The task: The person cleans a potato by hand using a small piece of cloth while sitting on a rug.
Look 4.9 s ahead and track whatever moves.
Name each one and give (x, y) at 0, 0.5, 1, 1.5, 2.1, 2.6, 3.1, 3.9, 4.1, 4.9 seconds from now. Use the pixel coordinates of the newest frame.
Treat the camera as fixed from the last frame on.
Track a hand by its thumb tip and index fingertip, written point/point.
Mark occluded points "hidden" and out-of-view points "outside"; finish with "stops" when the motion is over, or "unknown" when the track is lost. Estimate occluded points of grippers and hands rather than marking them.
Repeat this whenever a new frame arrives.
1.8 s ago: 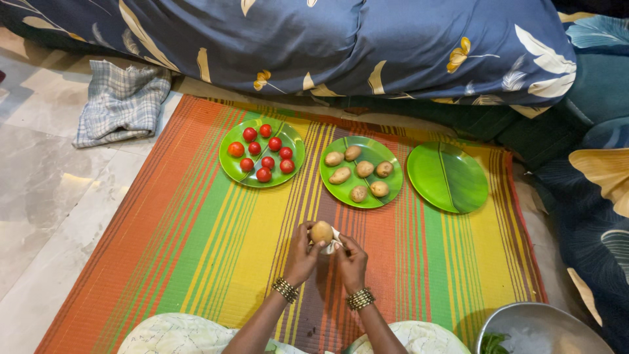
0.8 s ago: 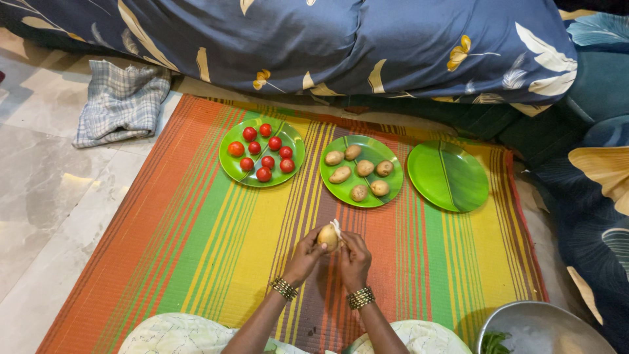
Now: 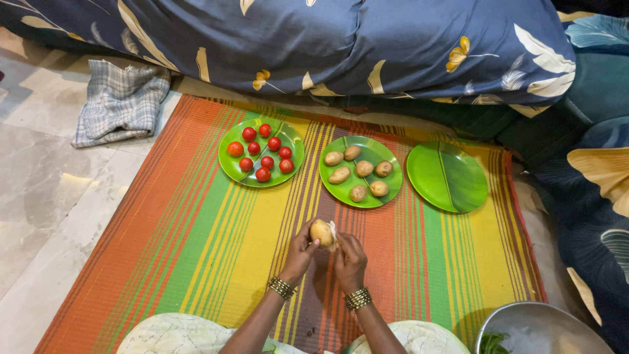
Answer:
light brown potato: (321, 232) (314, 230) (319, 234) (333, 250) (324, 237) (325, 243) (308, 233) (316, 240) (318, 242) (318, 236)
small white cloth: (333, 231) (330, 232) (334, 231) (333, 234) (356, 226) (332, 234) (323, 233) (317, 237) (328, 230) (330, 230)
left hand: (321, 241)/(317, 218) (322, 242)/(312, 216) (324, 245)/(320, 226) (332, 259)/(328, 239) (326, 248)/(322, 228) (329, 255)/(328, 225) (314, 239)/(307, 221) (306, 234)/(322, 236) (309, 233)/(325, 237) (325, 243)/(321, 226)
right hand: (338, 244)/(335, 233) (334, 245)/(329, 235) (336, 244)/(333, 236) (339, 246)/(333, 240) (358, 236)/(362, 224) (334, 245)/(327, 238) (329, 248)/(320, 239) (318, 251)/(314, 243) (330, 243)/(326, 235) (332, 244)/(328, 235)

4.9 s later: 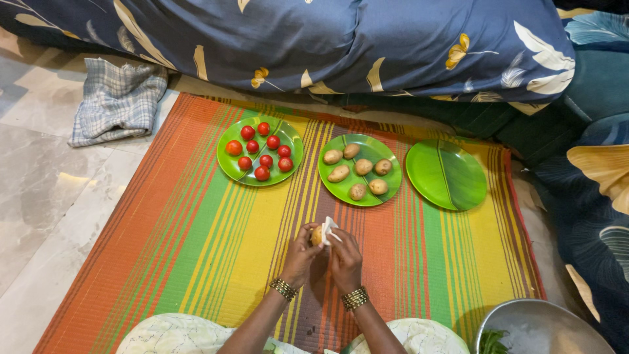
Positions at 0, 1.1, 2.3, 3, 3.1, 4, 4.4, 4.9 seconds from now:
light brown potato: (317, 236) (313, 234) (315, 232) (307, 233) (302, 232) (302, 234) (319, 246) (325, 236)
small white cloth: (329, 230) (327, 233) (333, 233) (320, 236) (313, 242) (317, 241) (329, 234) (336, 236)
left hand: (324, 243)/(320, 226) (322, 243)/(313, 221) (316, 235)/(318, 226) (297, 227)/(311, 226) (296, 226)/(306, 224) (297, 226)/(309, 227) (313, 232)/(325, 242) (331, 246)/(324, 223)
right hand: (331, 244)/(327, 235) (334, 244)/(329, 235) (338, 243)/(332, 234) (324, 247)/(320, 240) (321, 250)/(315, 244) (323, 249)/(316, 246) (335, 243)/(330, 237) (336, 244)/(335, 234)

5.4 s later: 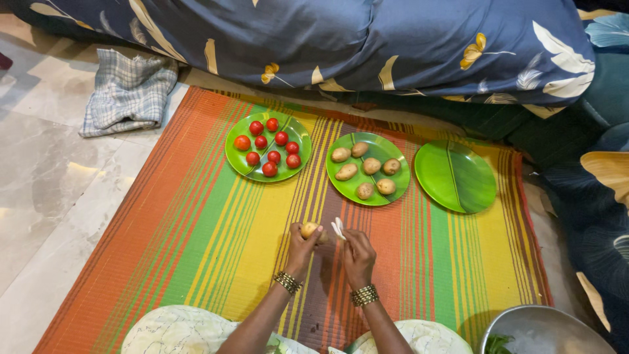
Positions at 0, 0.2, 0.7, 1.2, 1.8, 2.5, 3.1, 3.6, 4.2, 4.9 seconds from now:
light brown potato: (311, 231) (314, 231) (314, 232) (314, 235) (323, 234) (309, 232) (319, 247) (308, 233) (313, 238) (312, 236)
small white cloth: (338, 228) (328, 232) (338, 232) (328, 231) (334, 226) (333, 231) (323, 231) (336, 229) (326, 234) (324, 232)
left hand: (319, 227)/(310, 228) (316, 227)/(320, 226) (304, 224)/(311, 224) (304, 226)/(324, 227) (328, 239)/(326, 226) (296, 223)/(311, 225) (313, 229)/(321, 233) (314, 229)/(309, 229) (295, 226)/(314, 233) (303, 227)/(316, 228)
right hand: (344, 240)/(341, 232) (333, 244)/(327, 237) (342, 241)/(336, 235) (328, 244)/(324, 238) (341, 238)/(337, 230) (342, 242)/(337, 233) (331, 246)/(326, 238) (343, 240)/(340, 233) (331, 245)/(327, 237) (333, 247)/(324, 239)

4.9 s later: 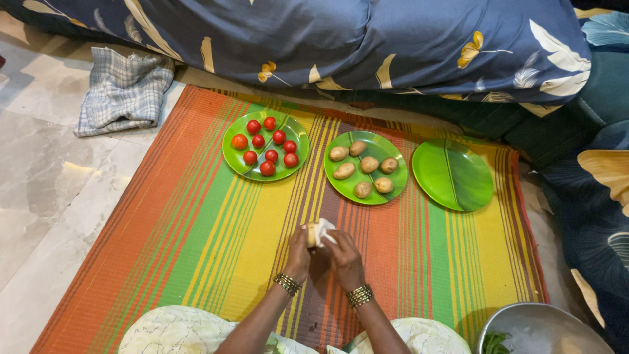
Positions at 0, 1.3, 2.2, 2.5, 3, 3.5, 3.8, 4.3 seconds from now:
light brown potato: (312, 235) (315, 226) (330, 235) (336, 238) (313, 229) (325, 238) (325, 235) (317, 242)
small white cloth: (324, 231) (328, 230) (332, 232) (344, 227) (328, 234) (333, 228) (334, 229) (349, 257)
left hand: (302, 226)/(316, 227) (314, 229)/(321, 224) (333, 246)/(332, 227) (338, 250)/(338, 232) (319, 231)/(316, 219) (335, 246)/(330, 232) (325, 233)/(332, 232) (303, 237)/(319, 239)
right hand: (334, 246)/(324, 238) (333, 241)/(329, 235) (334, 242)/(330, 237) (350, 237)/(348, 229) (338, 242)/(332, 235) (341, 242)/(336, 232) (340, 244)/(334, 235) (357, 268)/(352, 260)

